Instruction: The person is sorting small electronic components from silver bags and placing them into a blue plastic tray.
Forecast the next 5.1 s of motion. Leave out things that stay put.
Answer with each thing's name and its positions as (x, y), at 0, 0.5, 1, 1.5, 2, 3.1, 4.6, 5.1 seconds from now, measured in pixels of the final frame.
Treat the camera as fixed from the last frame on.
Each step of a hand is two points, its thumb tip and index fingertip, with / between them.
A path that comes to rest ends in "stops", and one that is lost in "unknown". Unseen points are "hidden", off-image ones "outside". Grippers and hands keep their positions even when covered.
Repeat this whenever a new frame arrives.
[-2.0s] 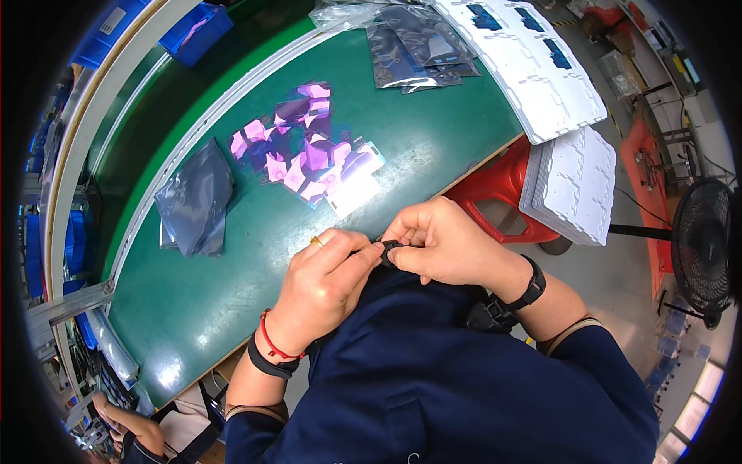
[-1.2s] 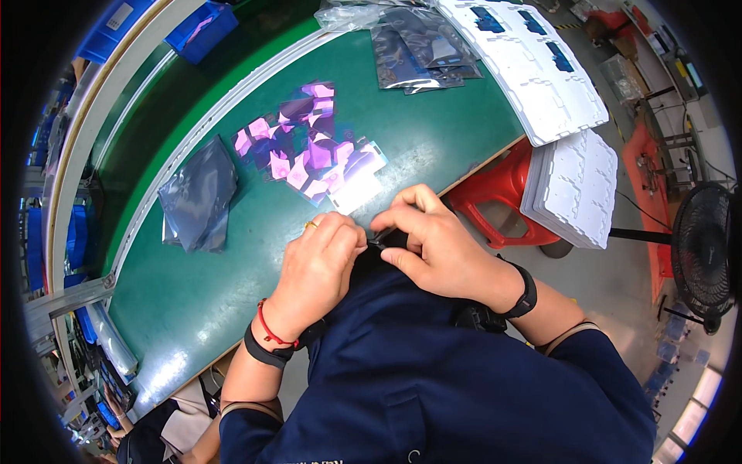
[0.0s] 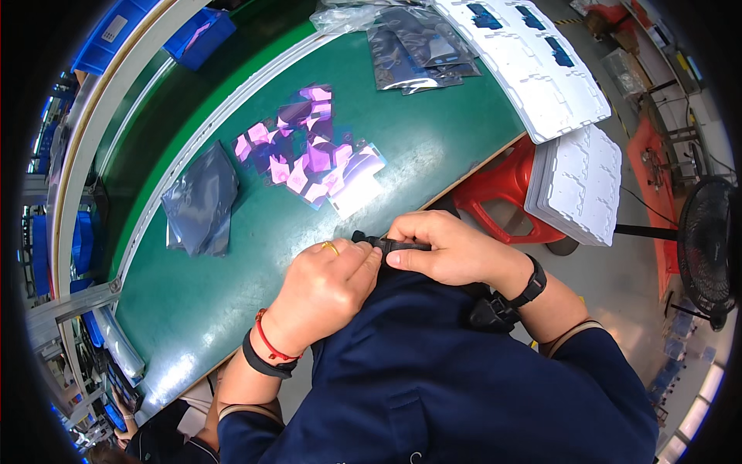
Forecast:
black strap with buckle: (381, 246) (373, 233) (378, 226) (369, 223) (381, 231) (365, 208) (359, 213) (348, 208)
left hand: (367, 268)/(373, 256) (369, 256)/(370, 249) (368, 248)/(373, 234) (375, 248)/(373, 236) (363, 242)/(363, 238) (357, 220)/(347, 216) (352, 229)/(351, 220) (340, 223)/(345, 217)
right hand: (392, 262)/(400, 252) (379, 247)/(392, 251) (386, 234)/(401, 256) (381, 227)/(384, 253) (400, 247)/(416, 253) (382, 219)/(380, 215) (371, 220)/(371, 220) (367, 216)/(365, 208)

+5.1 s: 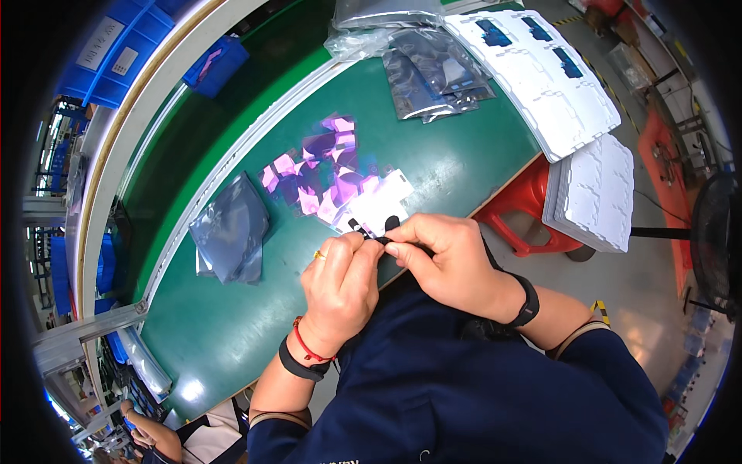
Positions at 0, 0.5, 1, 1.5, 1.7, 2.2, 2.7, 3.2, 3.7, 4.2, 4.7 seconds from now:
black strap with buckle: (378, 238) (384, 229) (378, 227) (385, 226) (375, 232) (377, 232) (381, 227) (383, 247) (443, 240) (406, 222) (397, 256)
left hand: (370, 251)/(376, 247) (375, 246)/(370, 228) (374, 245)/(379, 231) (370, 242)/(368, 240) (358, 240)/(358, 238) (368, 248)/(367, 246) (365, 248)/(374, 240) (374, 242)/(371, 235) (390, 251)/(388, 243) (394, 242)/(385, 220) (379, 258)/(387, 243)
right hand: (396, 245)/(394, 238) (406, 226)/(397, 214) (400, 233)/(393, 221) (396, 241)/(389, 233) (403, 229)/(394, 218) (390, 243)/(401, 241) (392, 233)/(401, 241) (391, 227)/(397, 227) (438, 277)/(439, 247) (415, 255)/(408, 243) (402, 258)/(405, 270)

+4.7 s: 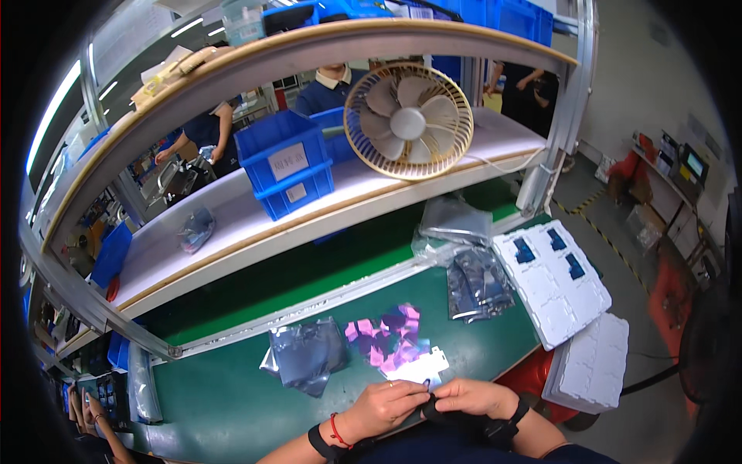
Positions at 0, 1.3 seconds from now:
black strap with buckle: (430, 406) (429, 391)
right hand: (433, 408)/(431, 418) (438, 395)/(438, 389)

